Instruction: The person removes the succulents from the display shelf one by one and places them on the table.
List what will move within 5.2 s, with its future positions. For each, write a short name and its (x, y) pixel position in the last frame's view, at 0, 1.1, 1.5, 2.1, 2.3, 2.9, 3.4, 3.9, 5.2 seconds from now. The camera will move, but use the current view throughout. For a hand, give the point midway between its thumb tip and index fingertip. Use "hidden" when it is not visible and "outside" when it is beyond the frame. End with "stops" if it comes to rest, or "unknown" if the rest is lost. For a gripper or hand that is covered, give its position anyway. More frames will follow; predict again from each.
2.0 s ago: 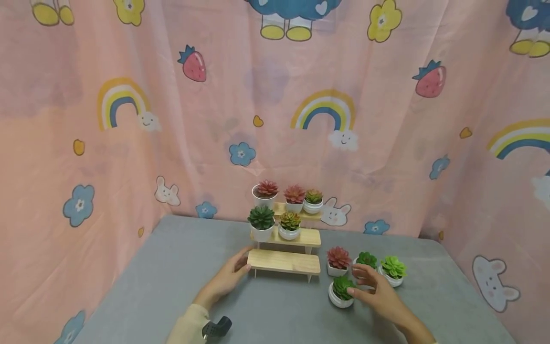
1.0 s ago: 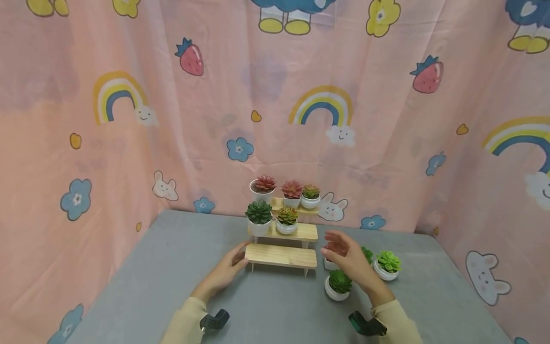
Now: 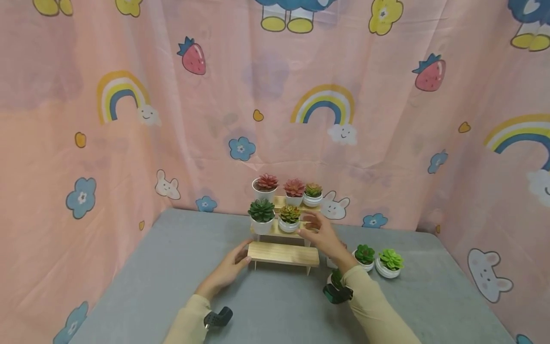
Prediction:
yellow-green succulent in round white pot: (290, 219) (289, 218) (291, 220) (306, 225) (315, 227) (330, 238) (342, 247) (357, 256) (377, 281)
right hand: (307, 219) (298, 220) (297, 222) (311, 224) (319, 229) (334, 237) (346, 245) (362, 254) (381, 279)

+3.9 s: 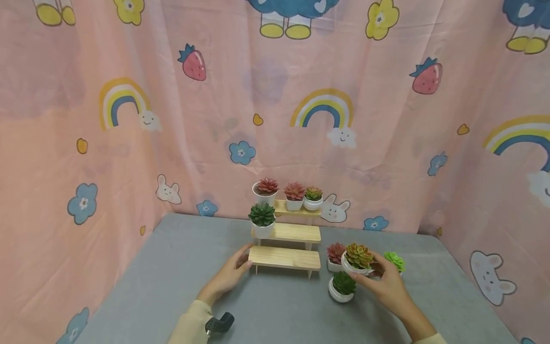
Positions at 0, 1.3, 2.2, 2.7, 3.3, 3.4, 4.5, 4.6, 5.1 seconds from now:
yellow-green succulent in round white pot: (358, 259) (378, 284) (374, 289) stops
right hand: (362, 257) (383, 282) (381, 286) (381, 288) (382, 283) (384, 281) (366, 253) (363, 251) (346, 243)

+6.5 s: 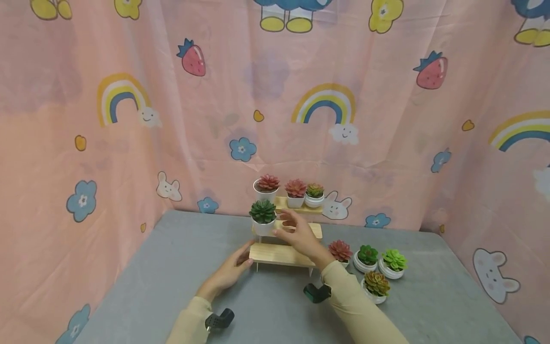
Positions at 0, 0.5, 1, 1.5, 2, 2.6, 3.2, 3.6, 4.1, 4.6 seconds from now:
dark green succulent in tall white pot: (263, 217) (263, 217) (263, 217) (262, 217) (270, 219) (291, 225) (308, 238) (320, 245) (337, 253) (356, 259)
right hand: (284, 219) (278, 217) (274, 215) (272, 216) (280, 217) (298, 223) (322, 236) (335, 242) (352, 249) (370, 256)

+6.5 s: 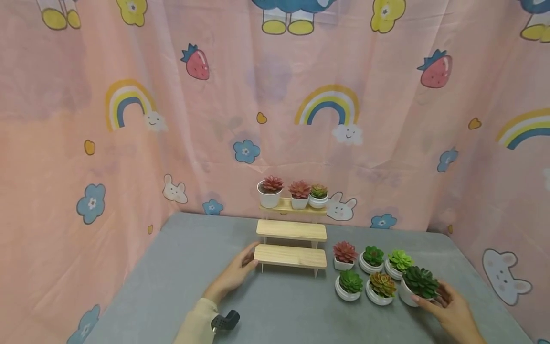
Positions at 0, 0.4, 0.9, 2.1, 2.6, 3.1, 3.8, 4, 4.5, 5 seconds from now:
right hand: (431, 281) (426, 283) (429, 288) (428, 249) (393, 230) (362, 211) (330, 197) (327, 196) (323, 196) (332, 196)

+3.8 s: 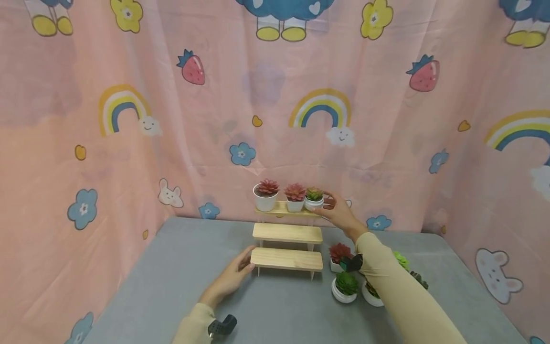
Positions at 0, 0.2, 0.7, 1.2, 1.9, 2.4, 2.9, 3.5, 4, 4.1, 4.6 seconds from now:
orange-green succulent in ribbed white pot: (314, 199) (314, 199) (314, 199) (324, 197) (333, 206) (340, 221) (349, 248) (351, 274) (352, 291) (352, 295) (352, 309)
right hand: (325, 199) (322, 198) (318, 198) (328, 198) (337, 204) (344, 218) (351, 244) (354, 269) (356, 288) (356, 292) (358, 304)

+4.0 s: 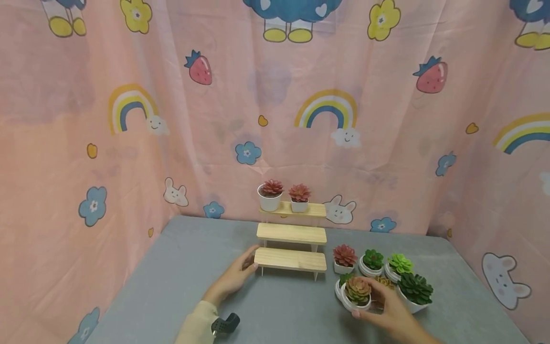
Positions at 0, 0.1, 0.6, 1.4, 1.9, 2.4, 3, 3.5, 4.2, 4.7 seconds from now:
orange-green succulent in ribbed white pot: (357, 293) (356, 298) (356, 311) (355, 318) stops
right hand: (360, 290) (360, 294) (361, 306) (360, 313) (362, 314) (363, 312) (368, 294) (359, 259) (345, 240) (336, 228)

